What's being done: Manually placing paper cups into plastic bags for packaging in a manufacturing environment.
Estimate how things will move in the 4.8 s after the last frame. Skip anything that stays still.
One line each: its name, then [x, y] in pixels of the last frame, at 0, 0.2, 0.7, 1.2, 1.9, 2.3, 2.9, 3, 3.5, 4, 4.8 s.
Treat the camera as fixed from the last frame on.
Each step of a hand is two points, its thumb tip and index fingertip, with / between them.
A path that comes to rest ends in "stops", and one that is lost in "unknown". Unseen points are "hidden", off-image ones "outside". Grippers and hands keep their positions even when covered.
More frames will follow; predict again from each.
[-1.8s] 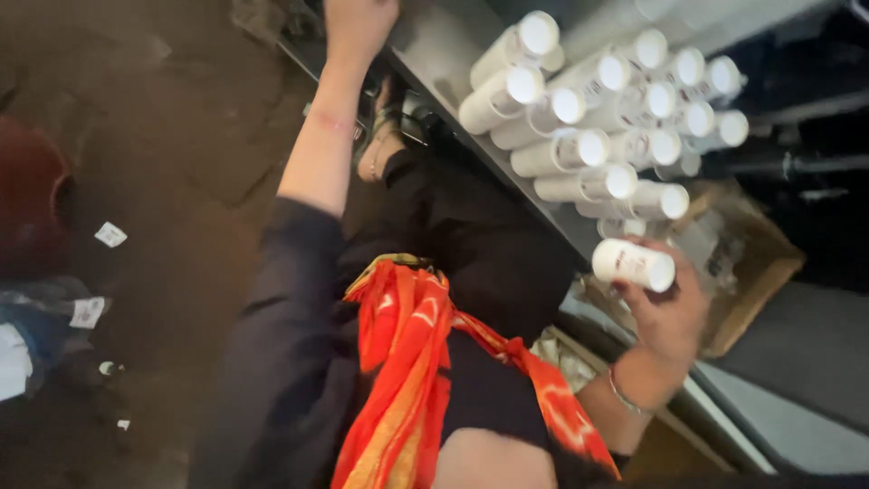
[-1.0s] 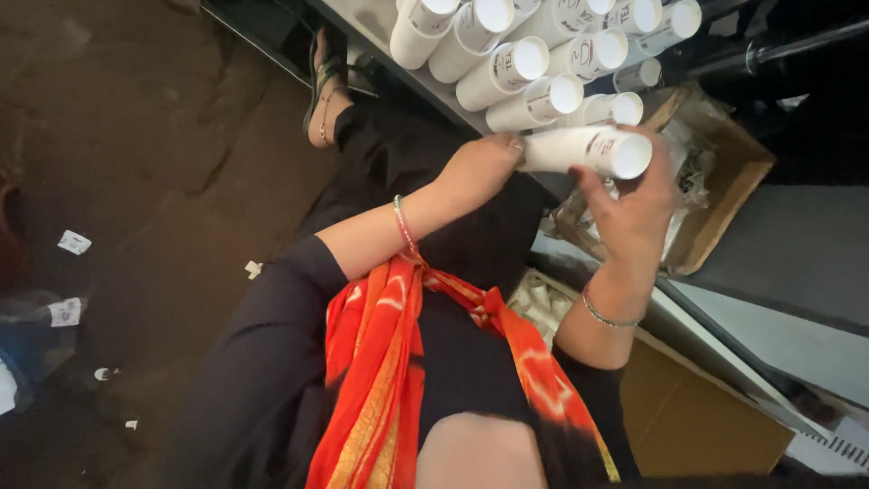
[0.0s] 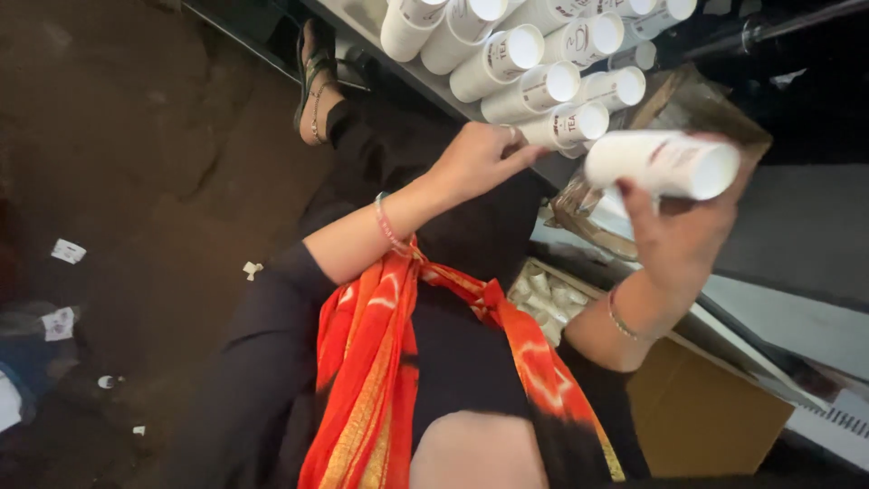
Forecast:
stack of white paper cups: [661, 164] [565, 189] outside outside stops
stack of white paper cups: [559, 128] [566, 121] [566, 121] [566, 121] [566, 121] [566, 121] [566, 121] [566, 121] [566, 121] [516, 145] [501, 248]
clear plastic bag: hidden hidden hidden [676, 151] [530, 204] [501, 243] [561, 239] [541, 240] [545, 254] [586, 133] [499, 252]
left hand: [543, 153]/[526, 153] [534, 214]/[532, 183] outside [382, 15]/[385, 14] [509, 156]/[518, 155] [514, 164]/[517, 176] [528, 178]/[551, 164] [526, 182]/[535, 183] [543, 210]/[531, 215] [490, 131]/[489, 126] [530, 230]/[530, 211]
right hand: [611, 183]/[678, 148] [532, 216]/[563, 177] [623, 147]/[632, 136] [698, 155]/[700, 148] [549, 225]/[571, 226] [568, 239]/[579, 233] [554, 219]/[553, 216] [556, 202]/[545, 207] [538, 173]/[544, 179] [545, 135]/[554, 125] [580, 212]/[589, 210]

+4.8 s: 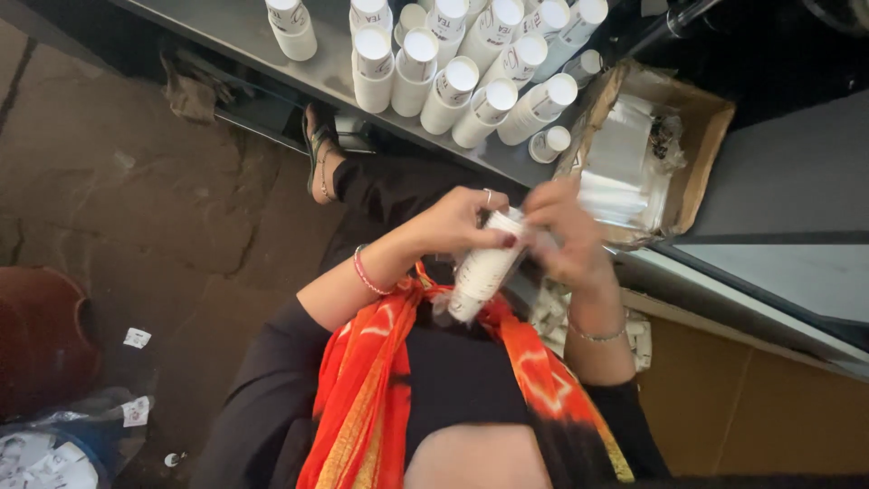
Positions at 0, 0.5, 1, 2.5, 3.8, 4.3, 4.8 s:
stack of white paper cups: [538, 109] [538, 109] [512, 147] [516, 137] [486, 264] [540, 260] hidden
clear plastic bag: hidden [488, 273] [477, 278] [596, 265] [487, 258] [538, 262] hidden
left hand: [510, 246]/[511, 229] [519, 227]/[508, 226] [500, 226]/[489, 223] [505, 227]/[492, 230] [504, 169]/[508, 161] [528, 235]/[526, 222] [515, 205]/[511, 203]
right hand: [540, 220]/[546, 216] [609, 237]/[615, 230] [530, 158]/[548, 137] [509, 211]/[519, 212] [511, 206]/[506, 203] [552, 275]/[572, 266] [606, 154]/[605, 146]

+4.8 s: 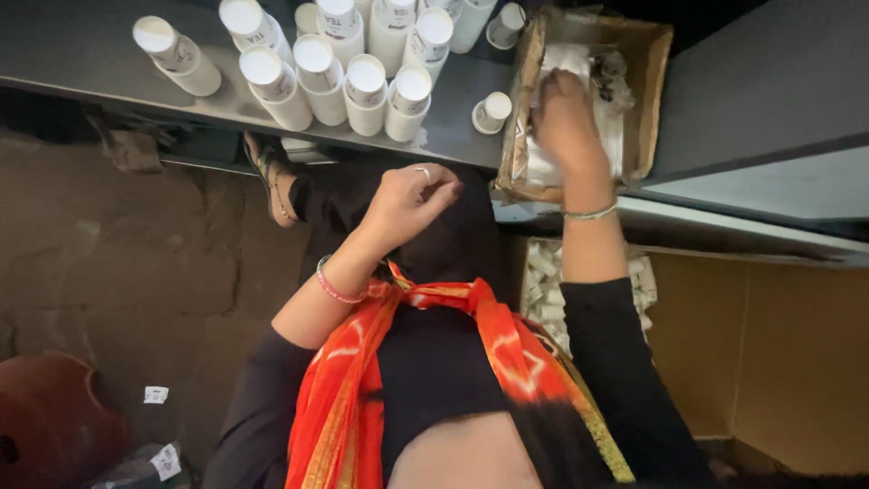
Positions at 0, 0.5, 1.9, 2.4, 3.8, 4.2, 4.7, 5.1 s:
stack of white paper cups: [407, 105] [407, 105] [407, 105] [415, 190] hidden hidden hidden hidden
clear plastic bag: hidden [530, 136] [465, 137] [431, 200] hidden hidden hidden hidden
left hand: [455, 189]/[452, 187] [454, 155]/[458, 154] [408, 148]/[414, 143] [392, 157]/[394, 151] [439, 175]/[445, 175] [436, 171]/[441, 171] [431, 168]/[437, 171] [461, 163]/[472, 150]
right hand: [549, 107]/[546, 97] [538, 140]/[544, 132] [454, 97]/[458, 97] [420, 134]/[421, 126] [608, 92]/[607, 79] [598, 55]/[595, 51] [559, 81]/[560, 77] [501, 175]/[503, 172]

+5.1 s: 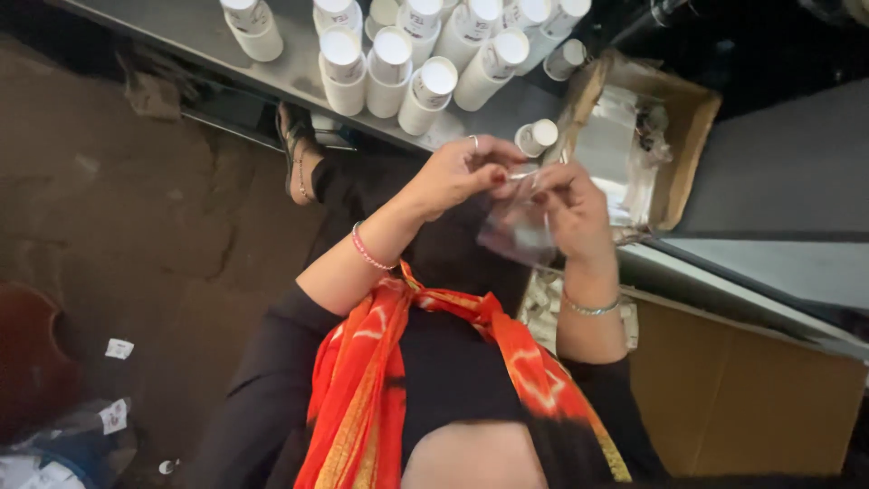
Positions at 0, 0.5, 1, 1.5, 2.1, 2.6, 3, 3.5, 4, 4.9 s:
stack of white paper cups: [490, 71] [482, 78] [455, 113] [455, 113] [460, 129] [461, 252] [471, 250] hidden hidden hidden
stack of white paper cups: [524, 20] [524, 20] [524, 20] [524, 20] [524, 20] [524, 20] [524, 20] [524, 20] [524, 20] [505, 52]
clear plastic bag: [520, 221] [471, 266] [495, 223] [574, 249] [509, 105] [458, 245] [466, 253] hidden hidden hidden
clear plastic bag: hidden hidden hidden hidden hidden hidden hidden hidden [596, 151] [463, 256]
left hand: [505, 172]/[515, 162] [483, 211]/[467, 214] [469, 192]/[489, 162] [487, 209]/[471, 210] [429, 131]/[432, 136] [456, 143]/[458, 132] [500, 228]/[498, 213] [508, 195]/[508, 193] [491, 155]/[493, 163] [482, 206]/[474, 208]
right hand: [540, 191]/[544, 189] [486, 82]/[507, 59] [492, 195]/[481, 169] [490, 187]/[499, 190] [483, 101]/[475, 100] [464, 178]/[461, 174] [508, 244]/[520, 225] [586, 146]/[601, 140] [602, 142]/[602, 136] [527, 30]/[533, 19]

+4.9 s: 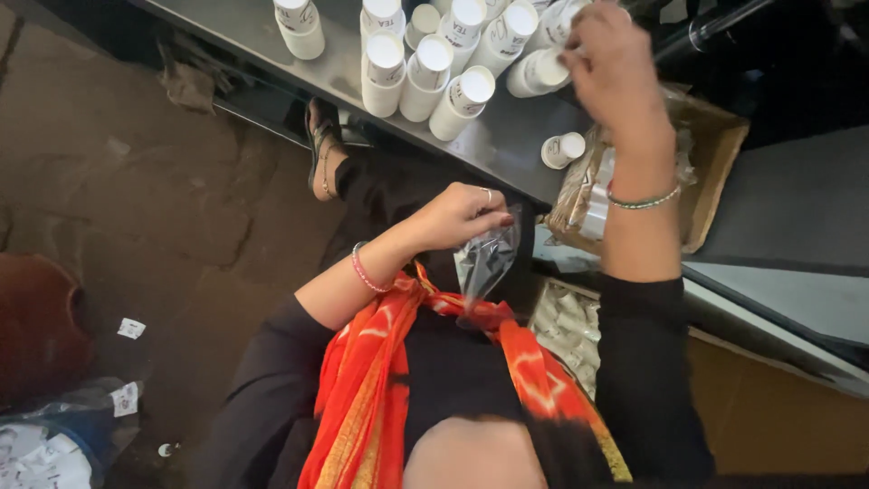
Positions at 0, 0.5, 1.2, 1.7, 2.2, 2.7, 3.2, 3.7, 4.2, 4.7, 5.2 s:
stack of white paper cups: [543, 72] [537, 59] [540, 54] [494, 122] [490, 123] [490, 123] [502, 126] [460, 202] [485, 244] hidden hidden
clear plastic bag: [485, 268] [490, 264] [493, 255] [501, 257] [497, 280] [538, 247] [547, 129] [453, 214] [481, 246] hidden hidden
left hand: [507, 219]/[499, 221] [508, 219]/[501, 219] [509, 220]/[504, 221] [503, 220]/[508, 217] [499, 183]/[505, 178] [497, 202]/[478, 206] [473, 131]/[476, 133] [466, 128]/[468, 119] [522, 231]/[520, 210] [519, 195]/[517, 197] [514, 164]/[515, 172]
right hand: [566, 53]/[573, 43] [551, 53]/[567, 21] [567, 45]/[576, 31] [517, 135]/[526, 112] [541, 198]/[534, 199] [495, 169]/[500, 175] [518, 99]/[521, 95] [497, 133]/[500, 131] [530, 243]/[544, 227] [632, 146]/[634, 148] [627, 161]/[640, 156]

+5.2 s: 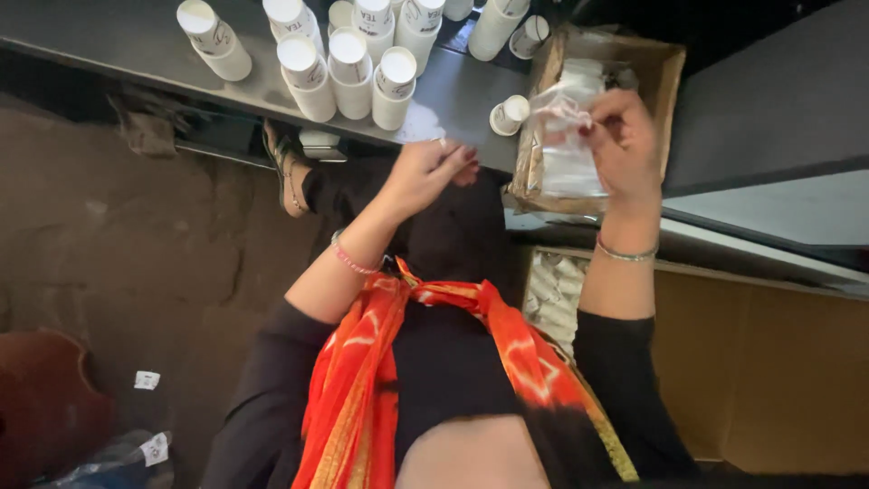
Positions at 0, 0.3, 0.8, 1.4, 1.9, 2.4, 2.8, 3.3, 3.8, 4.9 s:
stack of white paper cups: [496, 27] [496, 27] [491, 39] [422, 111] [422, 111] [422, 111] [443, 114] [452, 202] [474, 257] hidden
clear plastic bag: [563, 129] [519, 201] [473, 258] [476, 240] [550, 227] [595, 141] [535, 67] [454, 212] [472, 259] hidden
left hand: [469, 152]/[473, 159] [487, 150]/[493, 151] [477, 213]/[469, 213] [460, 189]/[475, 157] [462, 192]/[459, 198] [442, 163]/[432, 132] [433, 128]/[439, 138] [430, 147]/[434, 142] [488, 231]/[490, 205] [480, 166]/[480, 173]
right hand: [582, 127]/[594, 119] [525, 197]/[527, 190] [504, 34]/[526, 5] [468, 193]/[459, 160] [473, 180]/[482, 182] [490, 112]/[499, 115] [483, 72]/[494, 62] [464, 124]/[463, 124] [507, 181]/[513, 179] [583, 125]/[596, 119]

